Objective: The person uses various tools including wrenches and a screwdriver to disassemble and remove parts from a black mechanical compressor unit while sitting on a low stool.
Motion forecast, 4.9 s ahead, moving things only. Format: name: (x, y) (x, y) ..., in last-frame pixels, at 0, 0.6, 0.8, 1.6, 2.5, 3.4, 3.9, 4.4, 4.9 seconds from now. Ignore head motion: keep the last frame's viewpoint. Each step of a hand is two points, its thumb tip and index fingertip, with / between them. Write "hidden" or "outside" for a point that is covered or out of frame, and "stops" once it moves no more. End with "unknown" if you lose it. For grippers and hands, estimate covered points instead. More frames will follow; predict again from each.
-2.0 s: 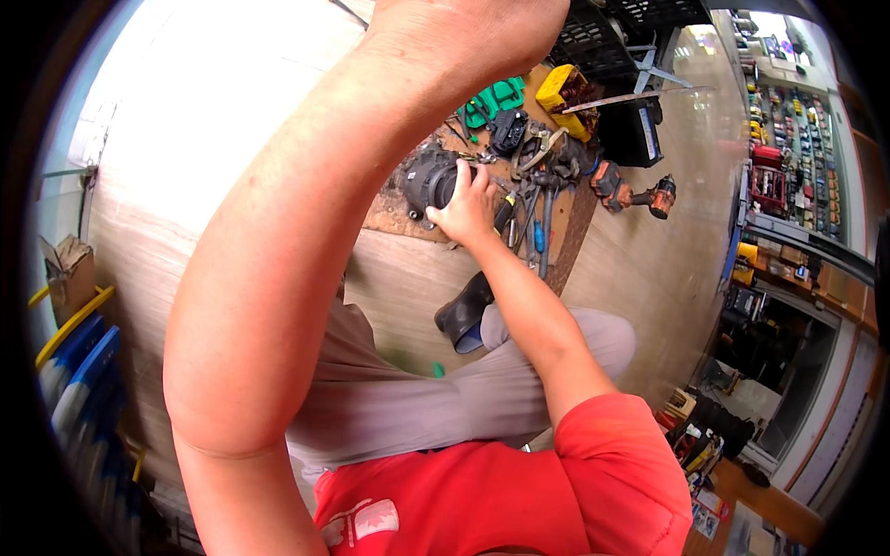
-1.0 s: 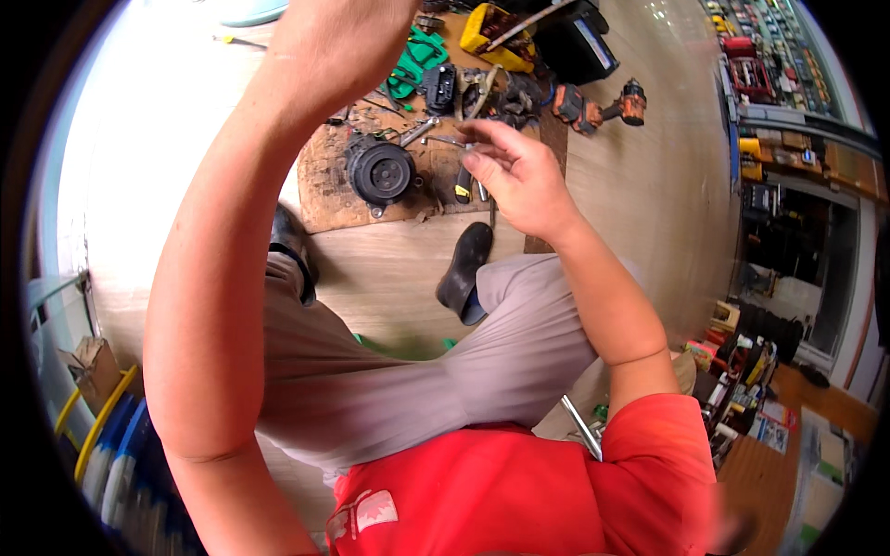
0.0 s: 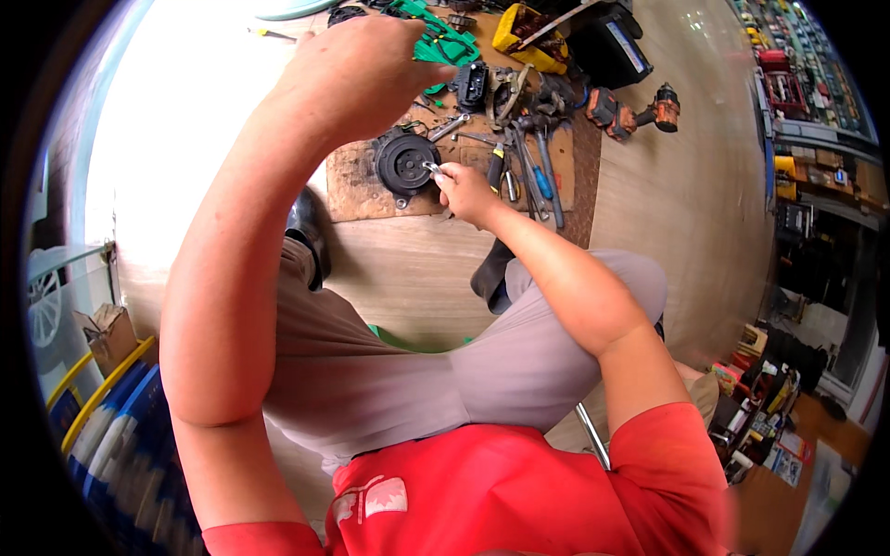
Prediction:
chrome L-shaped socket wrench: (438, 178) (426, 185) (421, 201) (417, 195) (420, 183) (427, 181) (416, 187) (427, 182) (426, 188)
left hand: (443, 66)/(413, 26) (431, 62)/(399, 29) (422, 68)/(401, 25) (373, 138)/(390, 82) (430, 183)/(424, 132) (426, 190)/(424, 140) (419, 195)/(393, 136) (430, 187)/(415, 130) (426, 181)/(434, 143)
right hand: (437, 176)/(436, 186) (419, 179)/(417, 184) (414, 180)/(413, 188) (403, 194)/(406, 211) (427, 204)/(432, 198) (438, 199)/(441, 194) (434, 204)/(436, 200) (443, 191)/(447, 190) (447, 198)/(447, 189)

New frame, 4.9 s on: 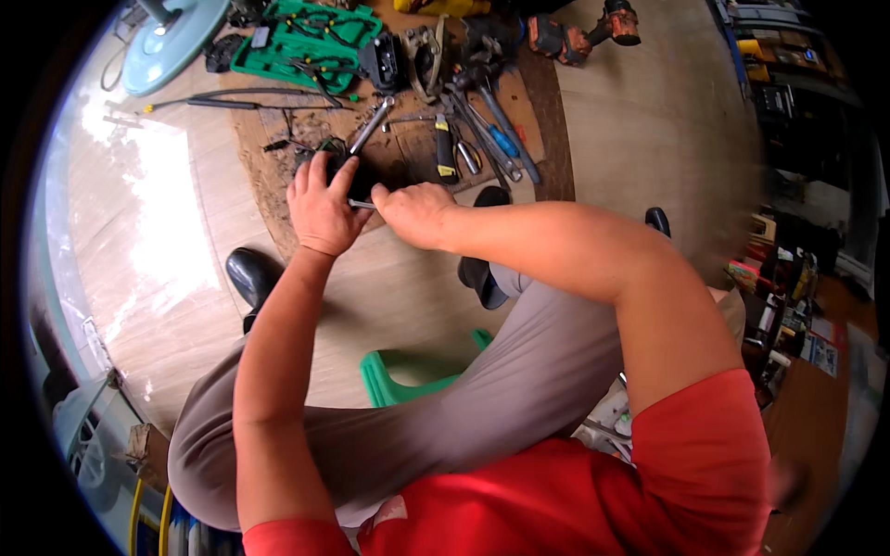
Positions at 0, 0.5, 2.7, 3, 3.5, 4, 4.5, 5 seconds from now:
black compressor unit with pulley: (348, 174) (343, 166) (321, 168) (325, 166) (317, 171) (306, 174) (320, 167) (311, 172)
chrome L-shaped socket wrench: (366, 206) (366, 190) (401, 190) (409, 186) (405, 190) (387, 195) (405, 184) (392, 188)
dark flat metal bar: (481, 145) (481, 145) (416, 361) (422, 337) (437, 280) (454, 217) (440, 326) (449, 202)
left hand: (362, 198)/(353, 154) (365, 187)/(349, 144) (380, 171)/(362, 156) (389, 170)/(372, 154) (377, 169)/(363, 156) (371, 174)/(357, 162) stops
right hand: (393, 209)/(389, 197) (391, 190)/(394, 183) (454, 377)/(458, 365) (492, 288)/(497, 280) (505, 236)/(515, 246) (506, 251)/(504, 243) (499, 350)/(497, 334) (494, 233)/(496, 227)

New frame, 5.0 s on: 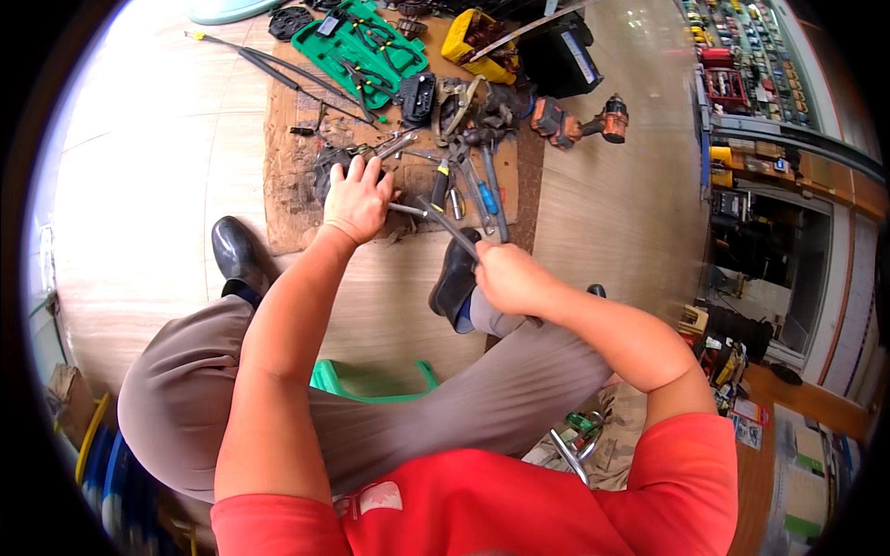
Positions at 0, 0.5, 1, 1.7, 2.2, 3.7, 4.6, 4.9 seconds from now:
black compressor unit with pulley: (338, 171) (336, 172) (341, 170) (344, 171) (344, 169) (363, 184) (365, 194) (352, 190)
chrome L-shaped socket wrench: (406, 210) (418, 196) (421, 192) (424, 191) (421, 192) (379, 201) (387, 195) (437, 175)
dark flat metal bar: (458, 235) (478, 185) (495, 145) (460, 344) hidden (461, 212) stops
left hand: (392, 192)/(387, 175) (386, 189)/(382, 178) (390, 188)/(388, 174) (387, 187)/(387, 168) (386, 184)/(387, 167) (374, 204)/(345, 154) (377, 229)/(372, 155) (336, 229)/(319, 164)
right hand: (487, 269)/(488, 265) (481, 328)/(484, 324) (491, 263)/(495, 261) (484, 356)/(488, 357) (505, 326)/(506, 321) (386, 209)/(396, 214) (387, 192)/(404, 196) (429, 175)/(425, 178)

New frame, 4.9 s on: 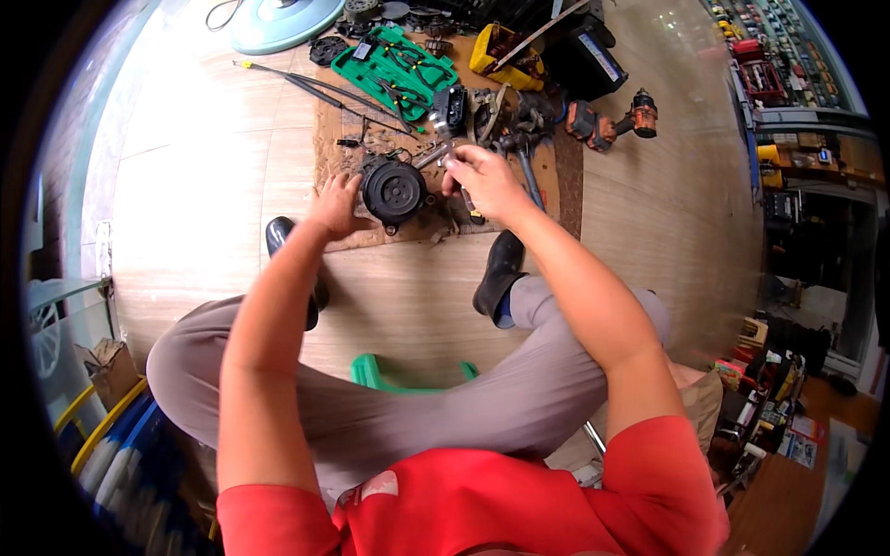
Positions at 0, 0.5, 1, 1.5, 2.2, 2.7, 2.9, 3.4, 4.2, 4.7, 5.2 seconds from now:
chrome L-shaped socket wrench: (453, 167) (433, 175) (409, 176) (406, 187) (404, 200) (404, 175) (406, 198) (408, 182) (412, 192) (400, 190) (409, 177)
left hand: (374, 227)/(356, 172) (325, 190)/(324, 114) (327, 174)/(331, 108) (315, 168)/(322, 101) (317, 165)/(324, 96) (319, 170)/(328, 106) (321, 170)/(330, 106) (329, 169)/(333, 107) (335, 168)/(337, 109) (336, 165)/(344, 106) (345, 166)/(350, 107)
right hand: (445, 166)/(444, 171) (425, 180)/(427, 177) (399, 189)/(402, 183) (401, 194)/(402, 186) (393, 209)/(384, 191) (401, 182)/(400, 162) (399, 198)/(391, 187) (409, 171)/(406, 172) (397, 207)/(396, 191) (392, 198)/(388, 186) (396, 197)/(392, 184)

